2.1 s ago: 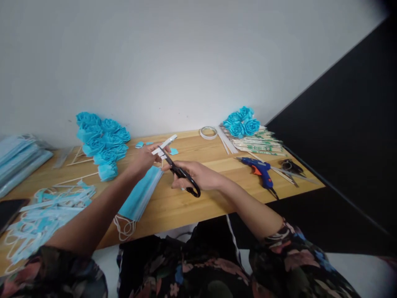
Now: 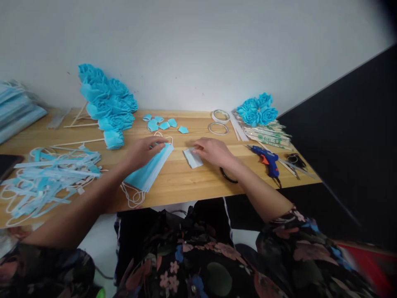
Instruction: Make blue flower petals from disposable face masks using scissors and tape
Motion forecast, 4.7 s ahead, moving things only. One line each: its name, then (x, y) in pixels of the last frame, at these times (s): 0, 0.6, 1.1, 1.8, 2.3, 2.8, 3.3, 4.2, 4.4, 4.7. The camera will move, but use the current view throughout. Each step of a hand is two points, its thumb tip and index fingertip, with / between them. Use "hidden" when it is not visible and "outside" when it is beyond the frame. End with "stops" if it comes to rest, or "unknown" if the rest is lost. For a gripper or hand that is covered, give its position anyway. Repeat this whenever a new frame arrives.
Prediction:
small blue and white mask piece: (193, 158) (186, 150) (177, 135) (171, 130) (173, 134) (174, 134) stops
left hand: (164, 145)/(168, 142) (185, 150)/(189, 138) (176, 137)/(175, 133) (169, 129)/(170, 127) (170, 131)/(171, 130) (173, 135)/(172, 132) (174, 133)/(174, 132) (174, 136)/(172, 124) (175, 135)/(174, 136) (174, 135)/(173, 143)
right hand: (195, 150)/(193, 147) (182, 144)/(182, 139) (209, 152)/(205, 149) (179, 136)/(176, 137) (181, 140)/(178, 137) (180, 136)/(182, 137) (182, 136)/(184, 136) (177, 140)/(175, 129) stops

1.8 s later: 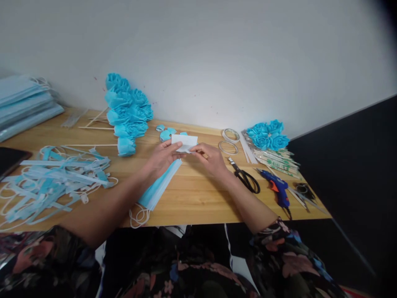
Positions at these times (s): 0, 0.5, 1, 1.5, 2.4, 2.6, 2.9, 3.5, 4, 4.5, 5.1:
left hand: (185, 144)/(185, 142) (185, 146)/(186, 145) (187, 151)/(186, 146) (189, 149)/(188, 147) (188, 152)/(187, 138) (189, 151)/(187, 151) (188, 150)/(186, 158) (188, 150)/(186, 158) (188, 150)/(187, 157) (188, 149)/(187, 149) (184, 147)/(183, 146)
right hand: (193, 152)/(189, 153) (194, 156)/(191, 153) (194, 152)/(194, 153) (195, 152)/(197, 152) (190, 156)/(188, 143) (190, 156)/(188, 144) (191, 156)/(188, 147) (196, 150)/(192, 155) (192, 154)/(189, 144) (189, 157)/(186, 145) (197, 154)/(192, 140)

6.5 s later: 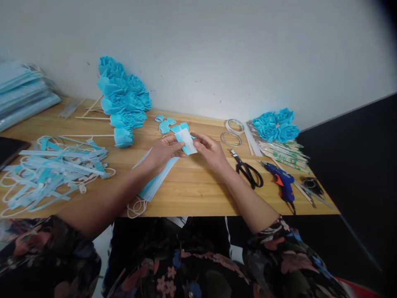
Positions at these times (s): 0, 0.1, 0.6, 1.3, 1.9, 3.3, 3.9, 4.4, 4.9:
small blue and white mask piece: (187, 142) (188, 144) (189, 145) (186, 139) (185, 138) (192, 143) (192, 147) (190, 149) (192, 151)
left hand: (188, 143)/(188, 140) (190, 145)/(190, 142) (191, 146)/(192, 143) (187, 142)/(187, 141) (190, 143)/(191, 139) (188, 145)/(188, 130) (190, 148)/(185, 155) stops
right hand: (193, 143)/(190, 137) (191, 145)/(190, 143) (193, 144)/(194, 146) (190, 149)/(183, 149) (190, 146)/(190, 147) (188, 150)/(188, 140) (193, 142)/(193, 143) (194, 145)/(193, 144) (191, 146)/(191, 147)

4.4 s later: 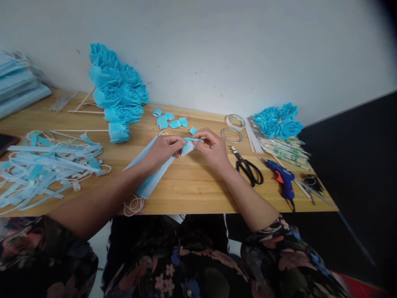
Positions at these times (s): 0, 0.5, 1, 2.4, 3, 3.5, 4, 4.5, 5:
left hand: (188, 142)/(182, 153) (189, 145)/(183, 154) (189, 146)/(182, 155) (187, 139)/(184, 147) (187, 138)/(184, 148) (186, 138)/(186, 144) (187, 140)/(187, 146) (188, 143)/(185, 151) (190, 147)/(186, 155)
right hand: (193, 141)/(192, 140) (190, 142)/(190, 143) (192, 139)/(191, 143) (194, 144)/(186, 142) (192, 145)/(189, 143) (193, 140)/(188, 142) (185, 146)/(185, 133) (191, 141)/(191, 131) (190, 141)/(192, 142)

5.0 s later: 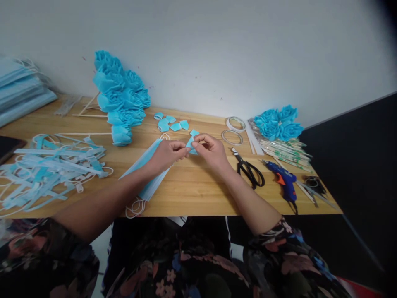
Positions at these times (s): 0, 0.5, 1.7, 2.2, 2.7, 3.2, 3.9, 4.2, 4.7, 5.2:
right hand: (190, 144)/(193, 145) (195, 140)/(194, 136) (190, 144)/(189, 133) (191, 142)/(192, 147) stops

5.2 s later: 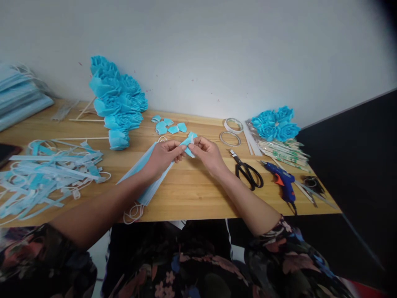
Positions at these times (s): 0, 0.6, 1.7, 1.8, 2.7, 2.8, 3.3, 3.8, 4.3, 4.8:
left hand: (189, 147)/(185, 153) (186, 145)/(180, 153) (187, 147)/(182, 153) (188, 147)/(181, 154) (192, 154)/(183, 158) (192, 156)/(183, 159) (189, 152)/(185, 157) (190, 150)/(185, 156) stops
right hand: (189, 143)/(192, 148) (196, 140)/(194, 136) (188, 147)/(191, 144) (188, 148)/(189, 136) (187, 149)/(187, 145) (186, 149)/(188, 147) (191, 147)/(185, 149) (191, 148)/(182, 148) (195, 139)/(190, 148) (191, 144)/(192, 144)

